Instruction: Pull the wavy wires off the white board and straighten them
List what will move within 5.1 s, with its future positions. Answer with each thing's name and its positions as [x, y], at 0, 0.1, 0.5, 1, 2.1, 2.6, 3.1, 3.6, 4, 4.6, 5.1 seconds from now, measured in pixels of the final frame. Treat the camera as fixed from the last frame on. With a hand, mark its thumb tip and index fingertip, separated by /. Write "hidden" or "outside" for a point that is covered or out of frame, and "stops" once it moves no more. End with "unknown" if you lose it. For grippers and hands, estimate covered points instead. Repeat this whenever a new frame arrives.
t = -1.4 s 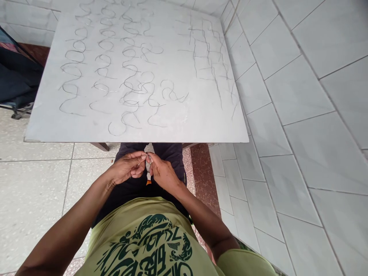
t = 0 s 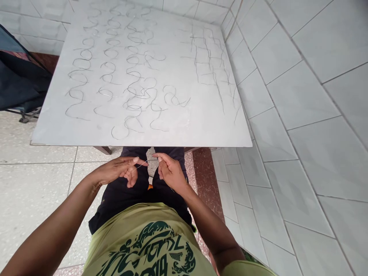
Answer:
thin wavy metal wire: [148, 160] [149, 160] [150, 157] [148, 159] [152, 158] [154, 158] [151, 157] [153, 157] [150, 154] [145, 150] [169, 137]
left hand: [139, 160]/[147, 167] [139, 156]/[147, 161] [146, 161]/[152, 156] [144, 160]/[149, 156] [137, 158]/[144, 149] [140, 160]/[147, 151] [141, 163]/[149, 154] [140, 157]/[143, 149] [141, 157]/[143, 150] [130, 148]/[139, 152] [140, 147]/[142, 147]
right hand: [159, 160]/[152, 156] [158, 160]/[151, 157] [153, 161]/[149, 159] [154, 164]/[148, 167] [155, 167]/[160, 181] [155, 174]/[154, 169] [156, 166]/[148, 158] [159, 170]/[153, 167] [159, 168]/[155, 169] [160, 164]/[157, 164] [170, 158]/[164, 157]

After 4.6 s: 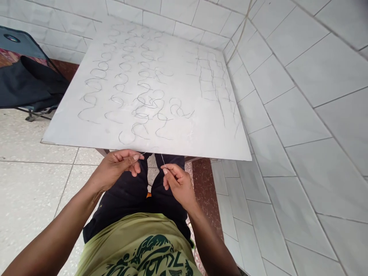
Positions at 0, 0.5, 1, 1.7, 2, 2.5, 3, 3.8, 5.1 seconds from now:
thin wavy metal wire: [158, 153] [167, 145] [227, 93] [209, 94] stops
thin wavy metal wire: [174, 106] [174, 106] [174, 106] [174, 106] [174, 106] [180, 107] [186, 108] [191, 108] [153, 149]
left hand: [139, 150]/[146, 155] [148, 151]/[149, 152] [152, 173]/[154, 174] [150, 182]/[150, 184] [149, 183]/[150, 186] [146, 187]/[149, 186] [146, 191]/[149, 189] [146, 176]/[148, 169] [126, 135]/[152, 150]
right hand: [165, 170]/[161, 170] [175, 164]/[169, 163] [229, 98]/[222, 102] [210, 97]/[209, 100] [208, 98]/[204, 101] [187, 114]/[185, 117] [192, 108]/[190, 105] [199, 108]/[199, 112] [162, 148]/[162, 149]

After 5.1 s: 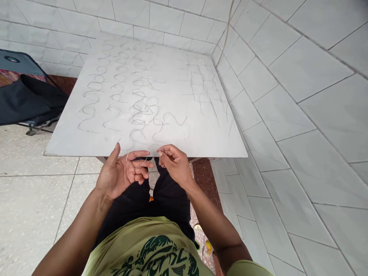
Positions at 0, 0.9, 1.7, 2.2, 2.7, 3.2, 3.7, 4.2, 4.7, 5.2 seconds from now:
thin wavy metal wire: [151, 154] [158, 172] [152, 171] [147, 176] [149, 163] [151, 162] [151, 162] [152, 166] stops
left hand: [124, 143]/[150, 155] [151, 172]/[155, 162] [150, 159]/[149, 171] [148, 164]/[145, 170] [148, 163]/[145, 169] [151, 167]/[146, 176] [143, 170]/[147, 175] [151, 167]/[151, 175] [146, 168]/[149, 171] [142, 163]/[144, 164]
right hand: [159, 153]/[159, 154] [157, 162]/[156, 164] [153, 167]/[153, 172] [151, 170]/[151, 172] [155, 166]/[153, 168] [156, 165]/[154, 166] [160, 163]/[158, 165] [156, 167]/[153, 171] [160, 187]/[153, 178] [160, 177]/[162, 175]

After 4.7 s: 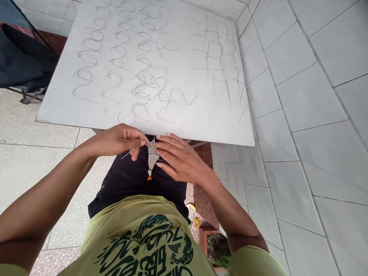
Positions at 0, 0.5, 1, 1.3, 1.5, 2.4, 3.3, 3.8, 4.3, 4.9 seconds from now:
thin wavy metal wire: [148, 146] [150, 144] [150, 142] [146, 144] [146, 145] [151, 136] [156, 136] [159, 133] [158, 134] [169, 131]
left hand: [146, 144]/[149, 149] [142, 139]/[145, 141] [140, 134]/[139, 142] [138, 132]/[137, 139] [138, 132]/[137, 140] [146, 137]/[143, 147] [147, 127]/[147, 129] [148, 122]/[147, 129] [150, 126]/[149, 135] [158, 110]/[157, 121]
right hand: [160, 165]/[153, 156] [161, 156]/[162, 154] [163, 157]/[156, 153] [162, 165]/[153, 155] [161, 164]/[155, 155] [154, 145]/[152, 142] [163, 150]/[160, 145] [166, 151]/[159, 149] [161, 147]/[167, 158] [175, 148]/[170, 148]

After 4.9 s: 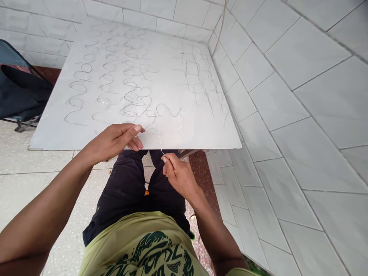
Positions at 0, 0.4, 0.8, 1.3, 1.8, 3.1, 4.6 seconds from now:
thin wavy metal wire: [159, 145] [186, 126] [200, 102] [199, 103] [196, 107] stops
thin wavy metal wire: [168, 110] [168, 110] [168, 110] [168, 110] [166, 107] [144, 171] [144, 143]
left hand: [143, 128]/[145, 137] [127, 136]/[131, 137] [124, 157]/[128, 150] [125, 163]/[125, 156] [132, 172]/[133, 166] [146, 145]/[145, 148] [127, 138]/[138, 145]
right hand: [165, 160]/[161, 160] [189, 138]/[186, 141] [203, 109]/[200, 113] [202, 105]/[205, 106] [173, 112]/[173, 114] [157, 164]/[149, 163] [161, 143]/[151, 140]

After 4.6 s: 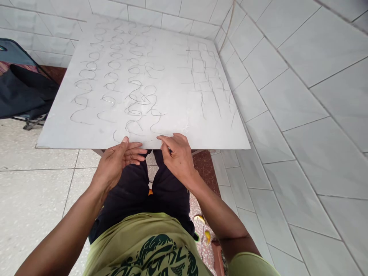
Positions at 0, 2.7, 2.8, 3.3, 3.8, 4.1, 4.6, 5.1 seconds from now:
thin wavy metal wire: [149, 143] [144, 158] [144, 158] [145, 149] [145, 149] [153, 156] [154, 152] [153, 153]
right hand: [166, 143]/[156, 140] [155, 176]/[148, 165] [154, 176]/[151, 165] [150, 159]/[147, 154] [150, 158]/[147, 150] [169, 152]/[160, 151] [162, 156]/[157, 170] [172, 158]/[165, 182]

